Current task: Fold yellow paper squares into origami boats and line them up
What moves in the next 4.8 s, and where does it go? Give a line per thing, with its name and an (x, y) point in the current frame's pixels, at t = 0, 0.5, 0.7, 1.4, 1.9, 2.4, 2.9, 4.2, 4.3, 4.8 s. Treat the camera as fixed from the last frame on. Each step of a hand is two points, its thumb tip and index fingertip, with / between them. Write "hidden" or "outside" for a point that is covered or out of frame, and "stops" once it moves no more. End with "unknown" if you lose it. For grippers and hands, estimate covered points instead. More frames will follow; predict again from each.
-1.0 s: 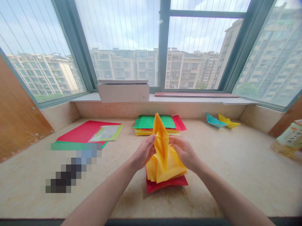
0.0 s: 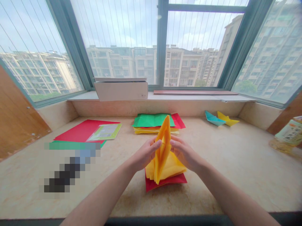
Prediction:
golden yellow origami boat: (163, 148) (165, 147) (165, 148) (166, 153) (164, 151) (166, 156) (165, 145) (173, 135) (171, 132) (173, 125)
left hand: (163, 142)/(170, 139) (156, 135)/(170, 139) (154, 132)/(170, 140) (161, 135)/(167, 140) (163, 136)/(169, 138) (164, 139)/(167, 145) (157, 134)/(163, 135) (161, 146)/(169, 137) (158, 144)/(165, 136) (154, 135)/(159, 132)
right hand: (169, 141)/(161, 138) (171, 141)/(163, 136) (170, 143)/(162, 135) (169, 145)/(159, 138) (173, 139)/(162, 135) (168, 141)/(163, 134) (172, 135)/(166, 130) (167, 143)/(166, 138) (171, 138)/(167, 133) (180, 130)/(178, 128)

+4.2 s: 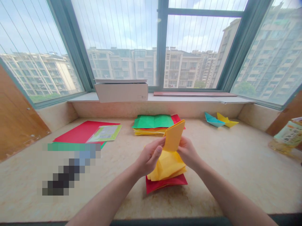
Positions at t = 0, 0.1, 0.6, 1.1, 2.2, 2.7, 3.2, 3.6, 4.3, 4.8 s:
golden yellow origami boat: (173, 136) (171, 134) (174, 126) (190, 140) (205, 127) (208, 130) (205, 127) (206, 128) stops
left hand: (161, 147)/(169, 139) (158, 146)/(165, 137) (154, 137)/(159, 134) (160, 142)/(162, 146) (159, 144)/(161, 149) (159, 144)/(161, 148) (160, 144)/(161, 149) (160, 145)/(161, 149) (160, 145)/(162, 149) (157, 143)/(159, 146)
right hand: (167, 144)/(166, 139) (171, 139)/(168, 135) (180, 131)/(178, 129) (195, 131)/(192, 130) (210, 127)/(211, 125) (212, 137)/(214, 136) (215, 134)/(211, 131) (212, 135)/(211, 129) (220, 125)/(221, 119) (220, 121)/(219, 121)

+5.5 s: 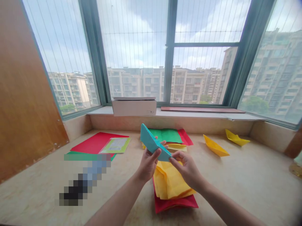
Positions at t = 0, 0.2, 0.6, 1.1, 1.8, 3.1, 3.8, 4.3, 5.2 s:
teal origami boat: (154, 144) (155, 146) (157, 149) (157, 148) (164, 157) (179, 171) (178, 170) (175, 160) (175, 138)
left hand: (159, 149)/(157, 138) (160, 148)/(162, 144) (160, 149)/(164, 146) (155, 144)/(159, 141) (164, 150)/(166, 150) (177, 163)/(179, 154) (176, 162)/(178, 155) (172, 156)/(174, 149) (162, 145)/(166, 144)
right hand: (169, 159)/(170, 160) (171, 161)/(173, 159) (171, 165)/(170, 169) (173, 164)/(170, 166) (181, 159)/(173, 156) (180, 165)/(175, 165) (181, 164)/(180, 170) (184, 155)/(181, 151) (188, 154)/(185, 154)

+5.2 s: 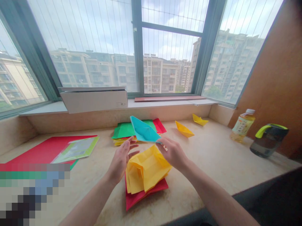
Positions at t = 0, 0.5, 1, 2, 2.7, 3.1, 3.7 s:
golden yellow origami boat: (184, 131) (184, 131) (184, 131) (184, 129) (184, 122) (183, 121) (182, 119)
teal origami boat: (145, 131) (197, 119) (192, 121) stops
left hand: (130, 141)/(136, 139) (142, 157)/(143, 163) (142, 158)/(143, 162) stops
right hand: (158, 144)/(156, 145) (202, 125)/(201, 124) (198, 124)/(197, 124) (189, 136)/(187, 132) (190, 126)/(189, 128) (189, 125)/(189, 126) (180, 126)/(178, 124)

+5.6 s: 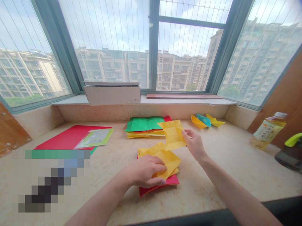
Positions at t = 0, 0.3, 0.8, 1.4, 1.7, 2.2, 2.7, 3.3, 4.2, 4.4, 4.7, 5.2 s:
creased yellow paper square: (173, 134) (172, 129) (161, 141) (161, 143) (164, 139) (163, 142) (164, 149) (163, 155) (165, 153) stops
left hand: (165, 182)/(168, 174) (156, 174)/(160, 171) (155, 145)/(154, 141) (154, 143)/(155, 146) (152, 142)/(155, 145) (147, 142)/(152, 137) (154, 143)/(153, 139) (149, 141)/(150, 140) (155, 142)/(154, 146) (155, 141)/(155, 146) (155, 142)/(154, 145) (155, 142)/(158, 142)
right hand: (182, 131)/(182, 133) (181, 131)/(183, 131) (173, 141)/(173, 137) (174, 139)/(174, 140) (177, 137)/(174, 137) (176, 138)/(176, 136) (174, 139)/(167, 137) (176, 143)/(174, 143) (175, 140)/(173, 136) (176, 137)/(173, 135) (176, 138)/(174, 136) (177, 138)/(177, 134)

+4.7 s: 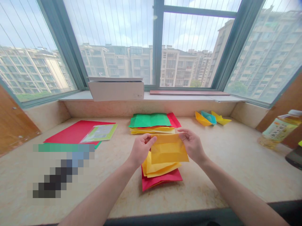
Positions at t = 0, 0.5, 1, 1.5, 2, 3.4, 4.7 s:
creased yellow paper square: (169, 148) (168, 148) (162, 143) (170, 145) (166, 135) (161, 134) (168, 140)
left hand: (158, 138)/(157, 141) (158, 138)/(161, 138) (155, 135)/(157, 135) (161, 146)/(160, 138) (162, 143)/(160, 141) (159, 139)/(161, 138) (160, 142)/(162, 140)
right hand: (179, 134)/(177, 132) (181, 134)/(181, 130) (177, 148)/(169, 138) (182, 146)/(174, 137) (174, 141)/(167, 133) (168, 146)/(165, 141) (176, 140)/(171, 136)

